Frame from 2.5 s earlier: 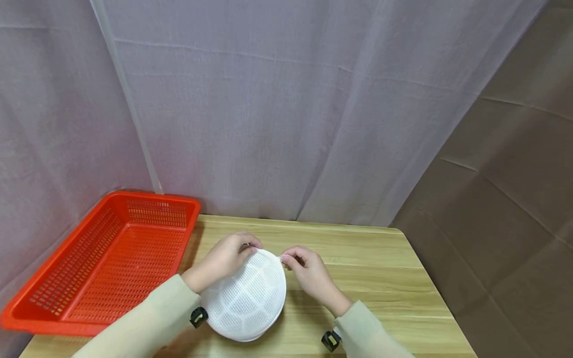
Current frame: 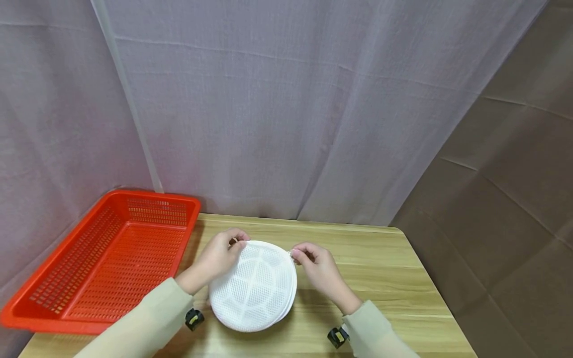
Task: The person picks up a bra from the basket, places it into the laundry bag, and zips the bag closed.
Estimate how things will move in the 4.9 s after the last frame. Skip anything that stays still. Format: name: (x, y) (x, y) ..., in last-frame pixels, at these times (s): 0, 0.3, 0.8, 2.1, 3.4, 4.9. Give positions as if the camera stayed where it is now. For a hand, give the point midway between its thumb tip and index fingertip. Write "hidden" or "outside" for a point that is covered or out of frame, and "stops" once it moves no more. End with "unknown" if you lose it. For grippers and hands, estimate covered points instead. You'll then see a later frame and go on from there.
white mesh laundry bag: (253, 286) (254, 286) (253, 291) (253, 298) (248, 293) (252, 300)
left hand: (257, 242) (258, 241) (275, 244) (276, 251) (267, 245) (281, 254)

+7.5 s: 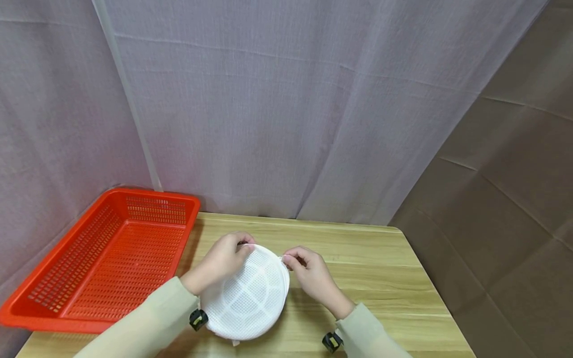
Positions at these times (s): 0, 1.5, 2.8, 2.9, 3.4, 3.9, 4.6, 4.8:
left hand: (264, 246) (274, 251) (261, 246) (261, 245) (270, 244) (276, 251) stops

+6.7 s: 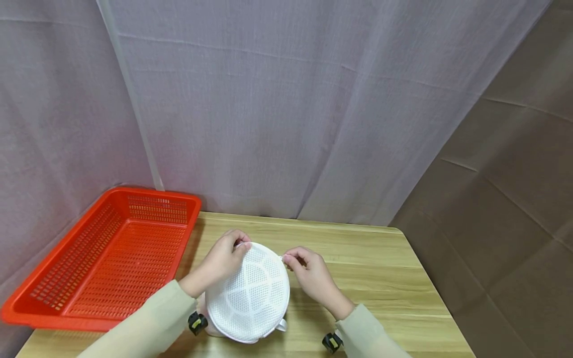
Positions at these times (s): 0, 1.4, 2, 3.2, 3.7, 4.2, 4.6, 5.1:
left hand: (259, 244) (277, 254) (273, 252) (263, 246) (274, 252) (270, 251) (263, 247) (257, 246)

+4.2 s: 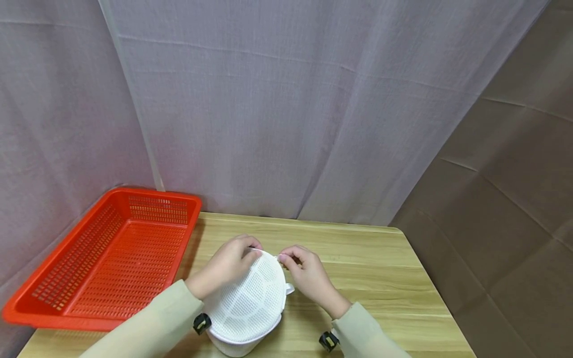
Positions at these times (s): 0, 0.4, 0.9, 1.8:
left hand: (270, 251) (263, 247) (257, 246) (253, 244)

